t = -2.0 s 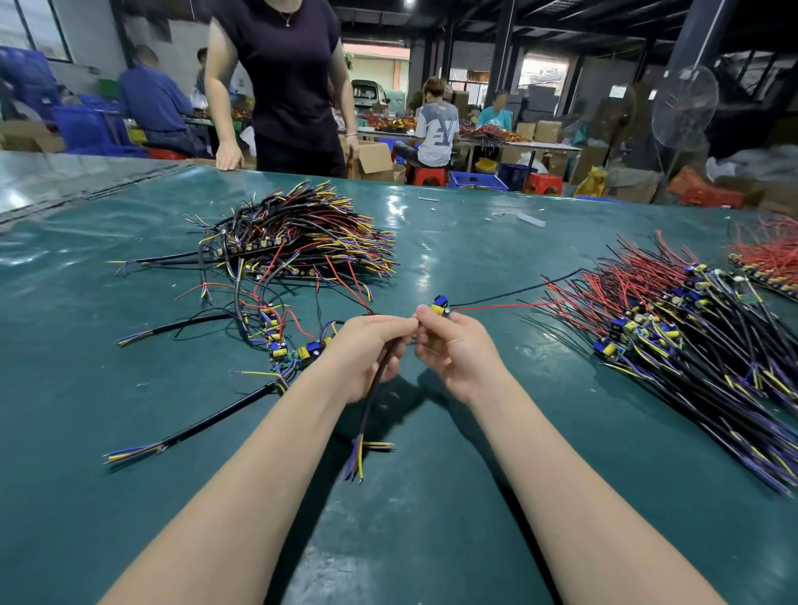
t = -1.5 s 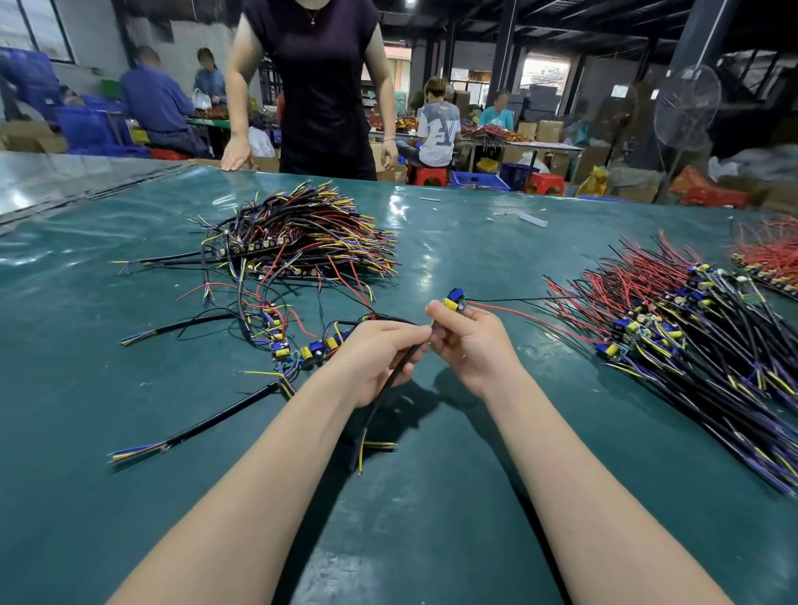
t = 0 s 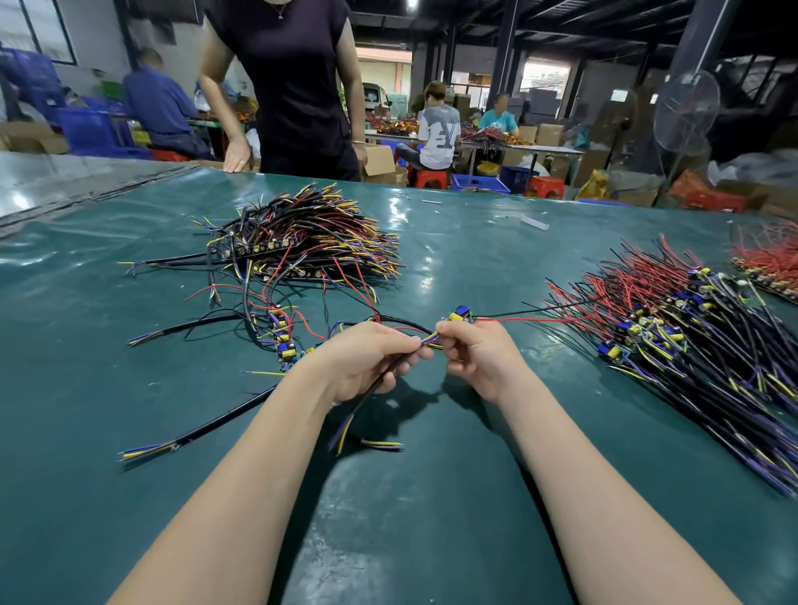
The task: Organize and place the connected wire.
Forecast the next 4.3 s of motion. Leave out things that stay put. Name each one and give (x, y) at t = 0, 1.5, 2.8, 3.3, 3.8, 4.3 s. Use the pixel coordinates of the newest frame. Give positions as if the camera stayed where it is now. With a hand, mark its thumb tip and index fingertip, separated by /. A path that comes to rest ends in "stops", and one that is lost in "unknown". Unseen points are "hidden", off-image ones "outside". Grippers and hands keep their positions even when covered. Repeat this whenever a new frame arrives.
wired circuit board with black cable and red lead: (460, 317) (536, 299) (525, 321) (508, 311) (511, 311) (486, 306)
left hand: (422, 342)/(431, 358) (413, 358)/(413, 355) (420, 336)/(422, 362) (410, 361)/(398, 389) (380, 373)/(369, 389) (441, 369)/(433, 396)
right hand: (431, 327)/(447, 333) (509, 289)/(510, 298) (496, 312)/(500, 318) (482, 305)/(484, 313) (486, 307)/(488, 315) (462, 305)/(467, 312)

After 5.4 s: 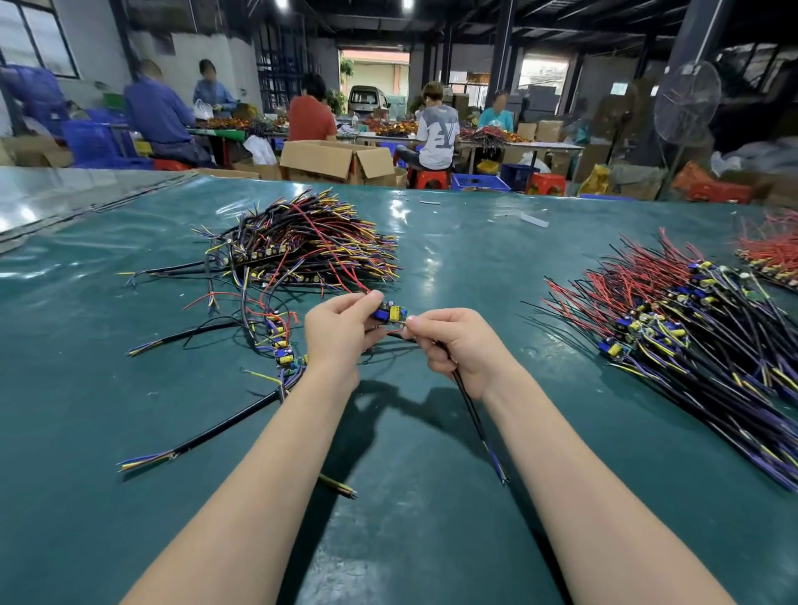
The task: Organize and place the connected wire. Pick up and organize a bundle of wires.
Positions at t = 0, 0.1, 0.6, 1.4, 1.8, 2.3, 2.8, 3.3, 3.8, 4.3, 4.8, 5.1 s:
wired circuit board with black cable and red lead: (391, 313) (392, 316) (384, 333) (379, 371) (392, 342) (378, 334) (457, 289) (644, 312) hidden hidden hidden hidden
wired circuit board with black cable and red lead: (361, 338) (361, 338) (361, 338) (361, 338) (361, 338) (361, 338) (361, 338) (361, 338) (364, 339) (430, 325) (430, 337) (435, 334)
strip of joined wired circuit boards: (297, 372) (297, 372) (297, 372) (297, 372) (297, 372) (297, 372) (297, 372) (297, 372) (349, 343) (403, 360) (391, 366) (384, 365)
left hand: (378, 291)/(381, 299) (359, 289)/(360, 295) (305, 289)/(300, 294) (301, 305)/(294, 309) (319, 295)/(321, 305) (359, 294)/(365, 310) (249, 277)/(291, 271) (359, 301)/(372, 307) (353, 345)/(345, 321) (416, 347)/(417, 316) (424, 347)/(424, 339) (421, 344)/(426, 320)
right hand: (402, 323)/(405, 339) (403, 324)/(407, 338) (403, 336)/(407, 341) (382, 378)/(376, 364) (391, 354)/(383, 341) (386, 342)/(379, 330) (461, 285)/(451, 278) (660, 323)/(646, 315) (417, 347)/(421, 330) (431, 323)/(443, 319) (424, 337)/(426, 327) (429, 324)/(431, 330)

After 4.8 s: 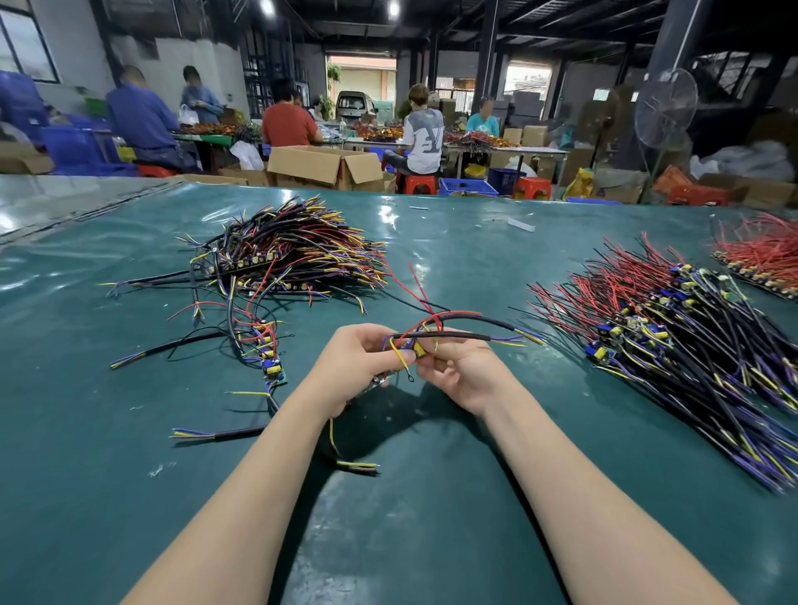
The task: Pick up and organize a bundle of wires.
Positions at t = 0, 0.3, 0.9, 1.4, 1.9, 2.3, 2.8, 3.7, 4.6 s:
wired circuit board with black cable and red lead: (418, 346) (423, 343) (456, 325) (388, 345) (412, 332) (420, 358) (393, 374) stops
strip of joined wired circuit boards: (378, 378) (370, 377) (271, 374) (293, 351) stops
left hand: (412, 355)/(412, 347) (409, 352)/(413, 328) (339, 335)/(299, 314) (389, 338)/(386, 335) (395, 326)/(396, 322) (420, 352)/(413, 347) (404, 353)/(407, 361) (407, 352)/(414, 364) (398, 359)/(408, 371)
right hand: (412, 345)/(413, 336) (416, 332)/(419, 338) (457, 318)/(458, 316) (415, 324)/(415, 325) (424, 326)/(425, 327) (423, 329)/(429, 332) (404, 352)/(407, 357) (413, 342)/(415, 341) (417, 333)/(407, 339)

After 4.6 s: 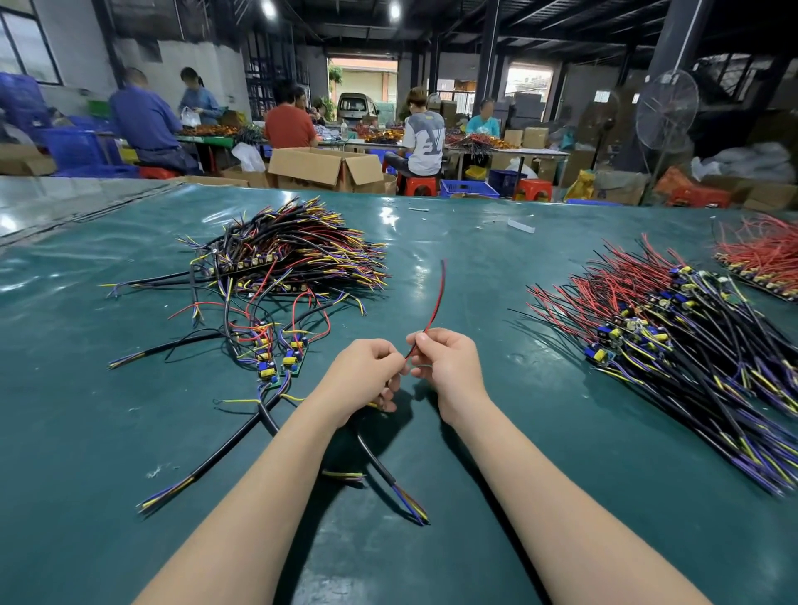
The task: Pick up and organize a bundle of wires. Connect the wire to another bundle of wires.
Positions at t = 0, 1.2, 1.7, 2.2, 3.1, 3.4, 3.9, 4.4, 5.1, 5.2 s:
wired circuit board with black cable and red lead: (394, 373) (390, 371) (390, 372) (376, 359) (390, 364) (378, 365) (371, 372) (364, 377) (373, 365) (373, 359)
left hand: (397, 361)/(406, 372) (390, 360)/(416, 365) (395, 359)/(404, 368) (393, 331)/(394, 352) (402, 371)/(397, 376) (386, 372)/(388, 378) (378, 379)/(378, 386) (382, 368)/(378, 374) (388, 367)/(387, 384) (389, 360)/(388, 378)
right hand: (416, 334)/(406, 341) (454, 317)/(450, 318) (464, 314)/(458, 313) (388, 334)/(385, 341) (395, 373)/(408, 374) (396, 372)/(398, 376) (396, 370)/(398, 378) (400, 365)/(403, 363) (395, 366)/(403, 374) (398, 355)/(402, 366)

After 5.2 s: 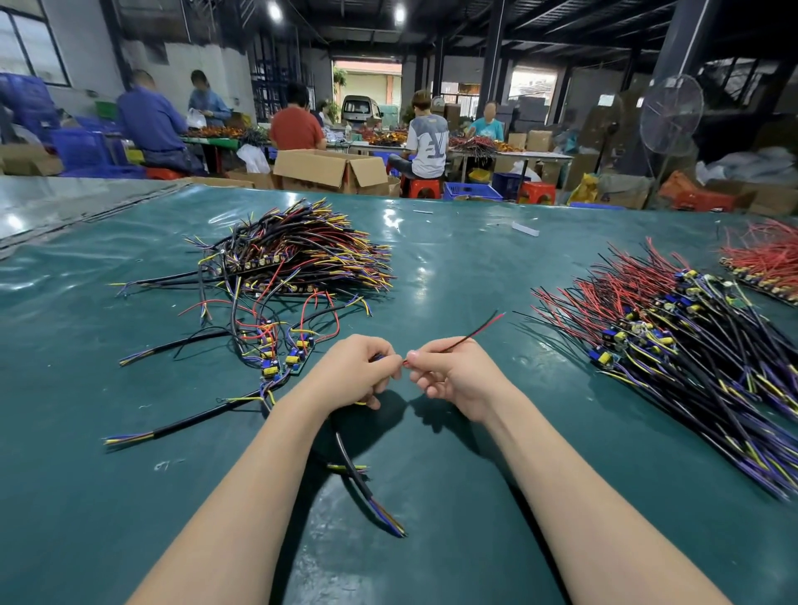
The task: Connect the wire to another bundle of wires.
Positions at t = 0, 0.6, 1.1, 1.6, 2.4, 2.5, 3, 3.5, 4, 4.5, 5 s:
wired circuit board with black cable and red lead: (379, 361) (374, 358) (374, 362) (374, 361) (378, 370) (379, 370) (391, 372) (388, 376) stops
left hand: (395, 362)/(394, 379) (399, 352)/(391, 377) (405, 356)/(383, 384) (408, 353)/(372, 380) (393, 360)/(372, 383) (395, 362)/(375, 384) (397, 364)/(412, 365) (403, 361)/(412, 367) (400, 377)/(395, 387) (415, 369)/(402, 391) (409, 367)/(385, 388)
right hand: (404, 356)/(408, 367) (417, 341)/(414, 350) (428, 342)/(430, 349) (437, 342)/(446, 342) (466, 315)/(459, 322) (466, 316)/(468, 321) (486, 303)/(462, 315) (403, 355)/(409, 361) (402, 372)/(409, 374) (402, 377)/(416, 378) (408, 358)/(428, 372)

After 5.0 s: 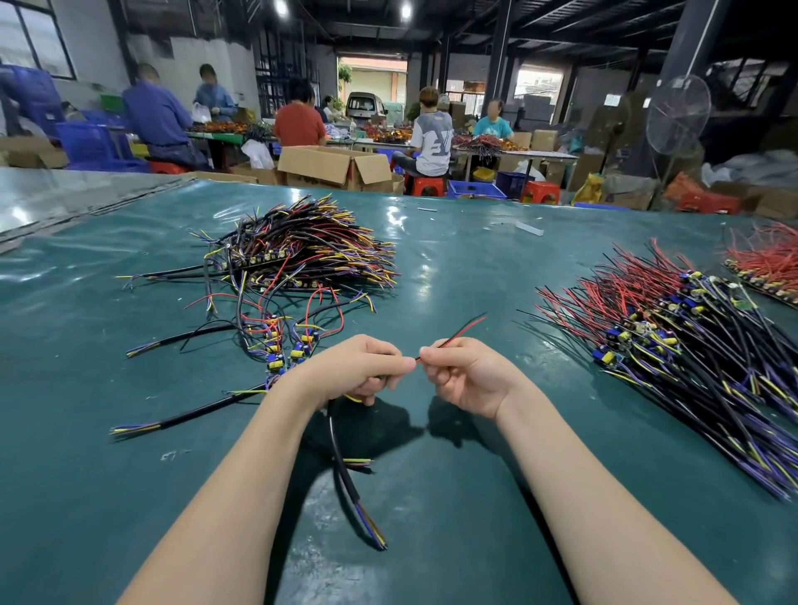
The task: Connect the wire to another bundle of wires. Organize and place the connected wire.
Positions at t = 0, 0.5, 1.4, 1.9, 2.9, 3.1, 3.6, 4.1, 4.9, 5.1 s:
wired circuit board with black cable and red lead: (389, 373) (387, 368) (390, 370) (393, 374) (404, 362) (405, 362) (408, 383) (374, 319) (372, 301) (374, 302)
left hand: (414, 362)/(390, 382) (420, 347)/(384, 378) (419, 352)/(388, 379) (420, 355)/(393, 380) (414, 349)/(419, 357) (414, 349)/(419, 359) (421, 379)/(420, 385) (376, 307)/(378, 310) (366, 287)/(364, 283) (366, 288)/(365, 282)
right hand: (413, 353)/(433, 367) (421, 333)/(427, 343) (464, 316)/(469, 315) (488, 304)/(482, 312) (412, 348)/(422, 347) (423, 339)/(431, 339) (479, 321)/(490, 322) (453, 314)/(448, 331) (379, 340)/(387, 351) (383, 341)/(392, 352)

